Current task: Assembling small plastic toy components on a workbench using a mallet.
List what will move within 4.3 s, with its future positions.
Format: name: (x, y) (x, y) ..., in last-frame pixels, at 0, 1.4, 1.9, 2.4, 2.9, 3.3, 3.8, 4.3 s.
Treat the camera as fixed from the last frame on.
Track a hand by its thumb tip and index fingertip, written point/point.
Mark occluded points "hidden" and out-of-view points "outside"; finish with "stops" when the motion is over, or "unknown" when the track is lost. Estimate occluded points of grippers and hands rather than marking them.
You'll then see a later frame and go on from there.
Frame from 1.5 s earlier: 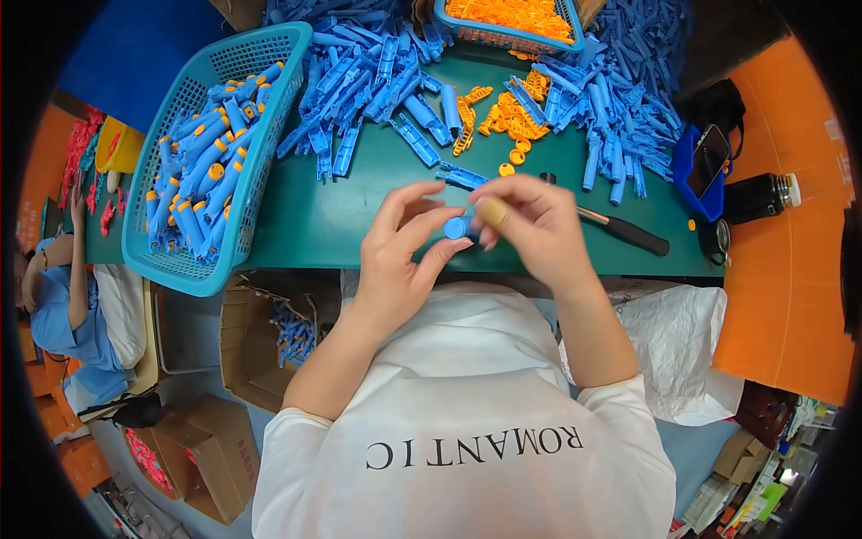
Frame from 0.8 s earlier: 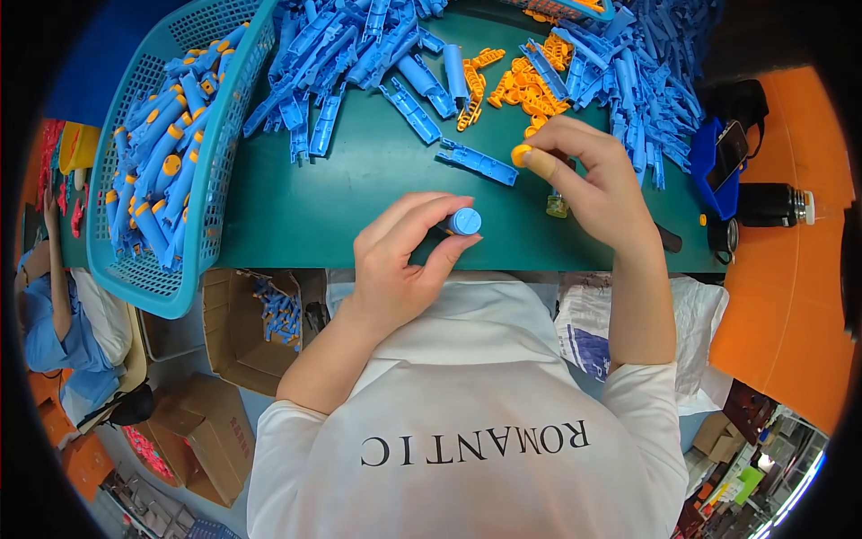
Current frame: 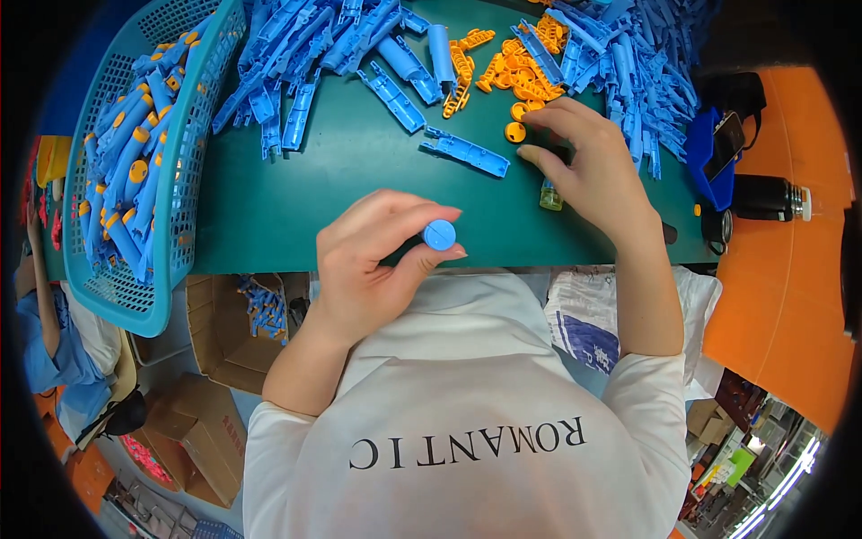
small mallet with black handle: (606, 209) (606, 209) (606, 209) (606, 209) (609, 204) (546, 246) (586, 196) (591, 177)
assembled blue toy tube: (436, 236) (431, 235) (432, 240) (426, 234) (424, 219) (426, 223) (430, 220) (255, 111)
left hand: (453, 248)/(452, 212) (439, 249)/(436, 217) (442, 250)/(439, 218) (442, 243)/(439, 214) (439, 235)/(435, 209) (446, 236)/(439, 214) (445, 237)/(443, 207) (311, 151)/(276, 92)
right hand: (533, 147)/(530, 118) (448, 258)/(435, 223) (452, 257)/(428, 228) (534, 224)/(537, 173) (595, 223)/(597, 192) (535, 271)/(527, 224) (582, 198)/(583, 176) (600, 183)/(609, 168)

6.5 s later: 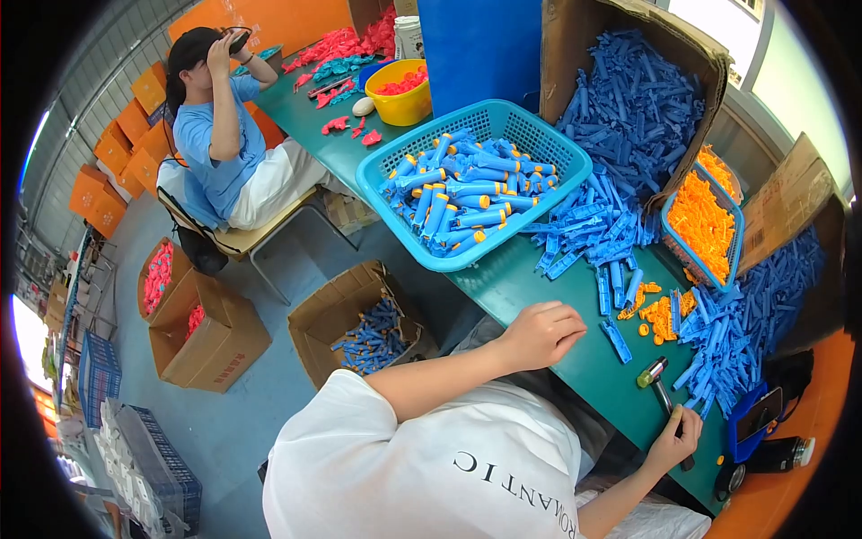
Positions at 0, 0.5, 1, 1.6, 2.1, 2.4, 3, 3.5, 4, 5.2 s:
blue ribbed half shell: (616, 340) (616, 340) (616, 340) (616, 340) (616, 340) (616, 340) (616, 340) (584, 347) (592, 349) (577, 363)
blue ribbed half shell: (603, 291) (603, 291) (603, 291) (603, 291) (603, 291) (603, 291) (592, 304) (593, 336) stops

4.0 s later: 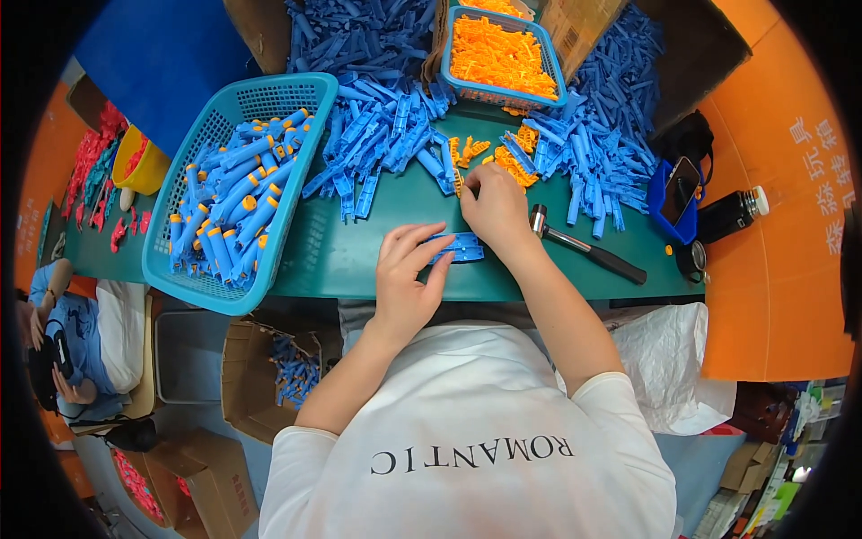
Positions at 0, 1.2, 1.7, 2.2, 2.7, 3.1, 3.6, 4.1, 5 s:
blue ribbed half shell: (455, 253) (452, 275) (445, 279) (445, 279) (454, 275) (455, 271) (465, 264) (468, 261) (458, 271)
orange ribbed insert: (459, 182) (473, 205) (441, 276) (445, 278) (447, 276) (452, 271) (462, 265) (468, 261) (458, 273)
blue cover half shell: (519, 154) (519, 154) (519, 154) (519, 154) (519, 154) (520, 156) (504, 173) (469, 271) (459, 264)
left hand: (448, 258)/(451, 240) (433, 290)/(427, 269) (433, 291)/(426, 263) (432, 288)/(439, 277) (432, 286)/(436, 278) (439, 286)/(437, 273) (446, 269)/(441, 237) (442, 270)/(451, 248) (441, 278)/(440, 246)
right hand: (467, 189)/(472, 187) (486, 224)/(481, 215) (464, 287)/(454, 278) (463, 289)/(455, 280) (467, 308)/(454, 279) (533, 182)/(535, 168) (522, 183)/(521, 180) (498, 288)/(486, 268) (488, 275)/(481, 260)

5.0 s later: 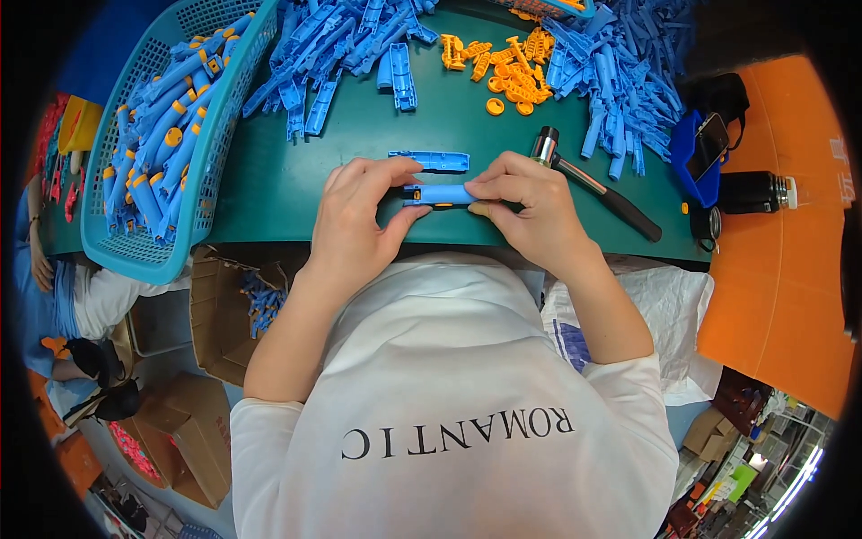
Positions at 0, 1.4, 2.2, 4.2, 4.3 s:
small mallet with black handle: (593, 182) (552, 186) (588, 188) stops
blue ribbed half shell: (439, 202) (487, 180) (503, 241) (423, 199) (425, 199)
orange ribbed insert: (439, 205) (486, 185) (507, 236) hidden hidden
blue cover half shell: (440, 194) (492, 175) (505, 231) (428, 192) (430, 191)
left hand: (417, 208)/(417, 169) (452, 192)/(473, 171) (461, 236)/(457, 222) (435, 208)/(429, 182) (435, 208)/(430, 182)
right hand: (477, 208)/(469, 188) (551, 206)/(546, 183) (536, 219)/(548, 171) (485, 101)/(490, 98) (482, 104)/(487, 102)

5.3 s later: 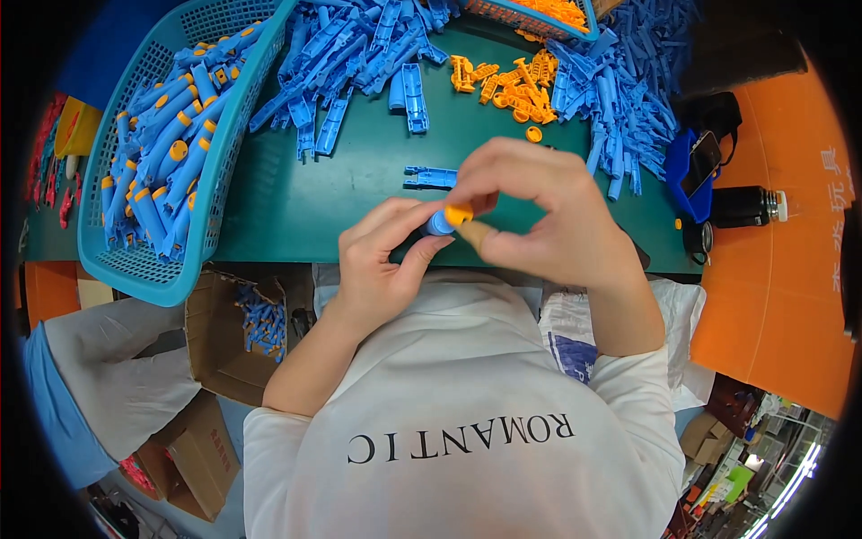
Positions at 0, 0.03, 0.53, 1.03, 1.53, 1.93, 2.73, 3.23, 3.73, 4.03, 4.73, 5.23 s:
small mallet with black handle: (590, 211) (590, 211) (590, 211) (590, 211) (556, 230) (529, 241) (588, 200) stops
round orange end cap: (458, 214) (453, 220) (448, 224) (444, 232) (446, 230) hidden hidden hidden hidden hidden hidden hidden
blue ribbed half shell: (438, 178) (438, 178) (438, 178) (438, 178) (438, 178) (438, 178) (452, 193) (468, 213) (464, 215) (467, 216) (467, 221) (462, 224)
orange ribbed insert: hidden hidden hidden hidden hidden hidden hidden (523, 104) (493, 138) (496, 139) (484, 176) (456, 219)
left hand: (442, 237)/(445, 205) (441, 238)/(445, 205) (438, 242)/(445, 207) (436, 245)/(443, 214) (435, 243)/(445, 212) (437, 245)/(451, 210) (417, 212)/(428, 184) (440, 231)/(449, 199) (436, 230)/(443, 209) stops
right hand: (472, 206)/(465, 185) (467, 220)/(458, 199) (463, 236)/(445, 215) (539, 223)/(533, 190) (551, 251)/(546, 198) (537, 256)/(513, 192) (541, 147)/(544, 128) (519, 113)/(522, 102) (514, 150)/(512, 133) (508, 147)/(507, 124) (502, 193)/(496, 178) (481, 232)/(471, 220)

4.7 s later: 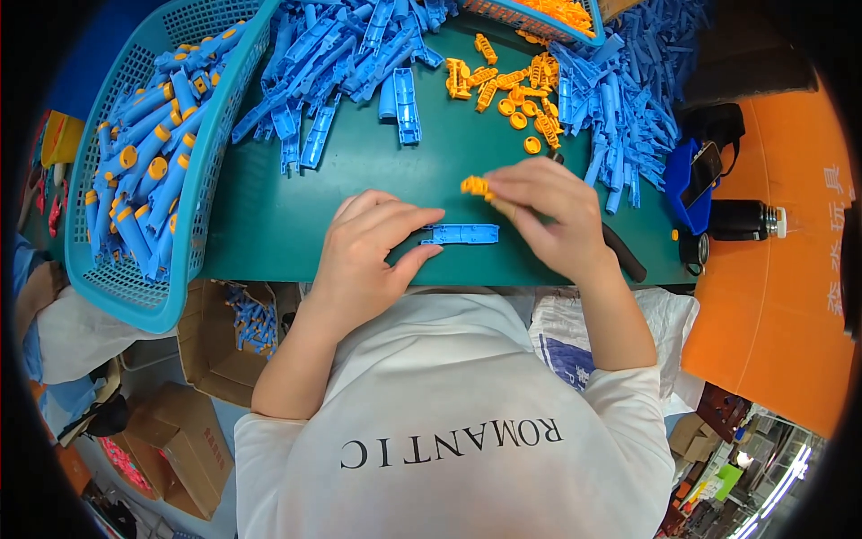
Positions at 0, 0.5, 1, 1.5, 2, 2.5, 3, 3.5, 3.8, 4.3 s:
blue ribbed half shell: (459, 234) (454, 236) (456, 237) (465, 232) (466, 232) (464, 233) (456, 236) (455, 238) (459, 234) (454, 193)
orange ribbed insert: (478, 187) (448, 233) (448, 232) (455, 232) (459, 230) (457, 230) (453, 239) (452, 239) (452, 234) (444, 195)
blue cover half shell: (595, 162) (595, 162) (595, 162) (595, 162) (595, 162) (588, 161) (472, 235) (469, 236) (477, 236) (471, 197)
left hand: (431, 248)/(437, 218) (428, 247)/(432, 219) (429, 245)/(443, 223) (422, 242)/(446, 230) (419, 241)/(441, 228) (436, 243)/(445, 220) (431, 244)/(437, 193) (435, 248)/(440, 221) (426, 234)/(445, 216) (422, 202)/(430, 186)
right hand: (497, 206)/(490, 190) (473, 246)/(464, 235) (473, 248)/(461, 233) (478, 271)/(464, 239) (575, 173)/(592, 173) (585, 179)/(593, 170) (496, 243)/(491, 224) (490, 241)/(484, 230) (489, 236)/(481, 225) (571, 208)/(570, 181)

